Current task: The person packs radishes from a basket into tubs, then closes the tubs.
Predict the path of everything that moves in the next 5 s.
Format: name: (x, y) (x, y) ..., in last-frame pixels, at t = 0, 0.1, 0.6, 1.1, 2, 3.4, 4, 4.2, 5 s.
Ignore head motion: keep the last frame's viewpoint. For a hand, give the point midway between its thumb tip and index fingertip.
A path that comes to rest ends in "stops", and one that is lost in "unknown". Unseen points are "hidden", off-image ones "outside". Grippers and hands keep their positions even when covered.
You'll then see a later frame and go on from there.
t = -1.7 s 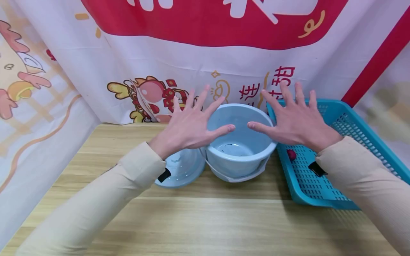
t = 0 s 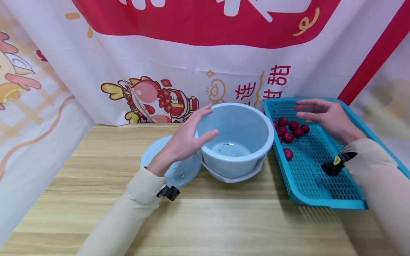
small red radish: (288, 137) (288, 137) (288, 137) (288, 137) (287, 138) (286, 120) (281, 108) (276, 107) (247, 112)
right hand: (293, 107) (294, 107) (293, 110) (289, 120) (284, 134) (281, 118) (280, 106) (277, 104) (245, 110)

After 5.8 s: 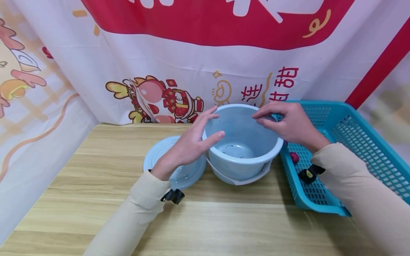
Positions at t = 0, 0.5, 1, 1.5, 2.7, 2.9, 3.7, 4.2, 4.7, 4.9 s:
small red radish: (294, 157) (294, 157) (294, 157) (294, 157) (295, 157) (295, 157) (296, 129) (290, 108) (270, 108) (264, 109)
right hand: (251, 119) (253, 117) (282, 108) (297, 127) (286, 156) (286, 156) (290, 126) (286, 105) (266, 104) (259, 105)

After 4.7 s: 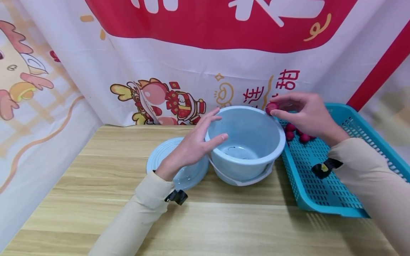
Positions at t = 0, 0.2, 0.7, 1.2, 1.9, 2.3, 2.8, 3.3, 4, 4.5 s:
small red radish: (272, 109) (266, 110) (254, 115) (251, 119) (250, 121) (240, 149) stops
right hand: (268, 106) (261, 107) (250, 113) (248, 118) (248, 121) (248, 121) (248, 121) (259, 108) (285, 105) (284, 124)

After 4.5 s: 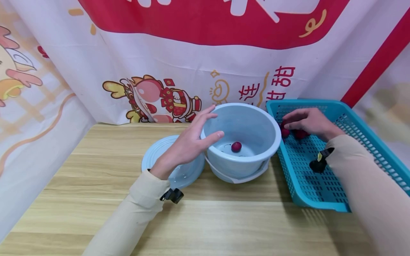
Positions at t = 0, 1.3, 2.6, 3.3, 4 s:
small red radish: (284, 132) (289, 132) (287, 113) (276, 101) (254, 110)
right hand: (280, 121) (283, 132) (282, 110) (274, 99) (253, 108)

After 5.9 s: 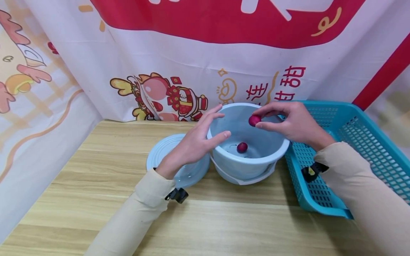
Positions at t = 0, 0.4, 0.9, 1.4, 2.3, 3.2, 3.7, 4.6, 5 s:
small red radish: (254, 120) (258, 155) stops
small red radish: (308, 138) (308, 138) (308, 138) (308, 138) (308, 138) (308, 138) (308, 138) (306, 128) (302, 117)
right hand: (252, 120) (253, 119) (253, 119) (261, 113) (308, 113) (307, 131) (305, 136) (300, 127) (296, 114)

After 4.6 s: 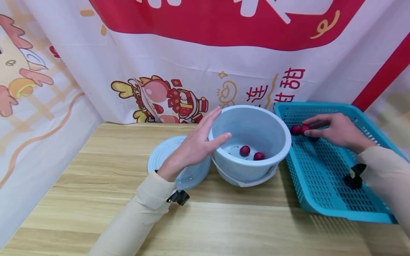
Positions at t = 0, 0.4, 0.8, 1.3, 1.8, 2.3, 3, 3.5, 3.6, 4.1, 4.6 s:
small red radish: (306, 129) (301, 118) (297, 107) (279, 111) (273, 123) (270, 129) (269, 131) (268, 132) (268, 132) (266, 137) (255, 149)
right hand: (300, 128) (296, 115) (295, 104) (279, 108) (272, 120) (269, 127) (266, 129) stops

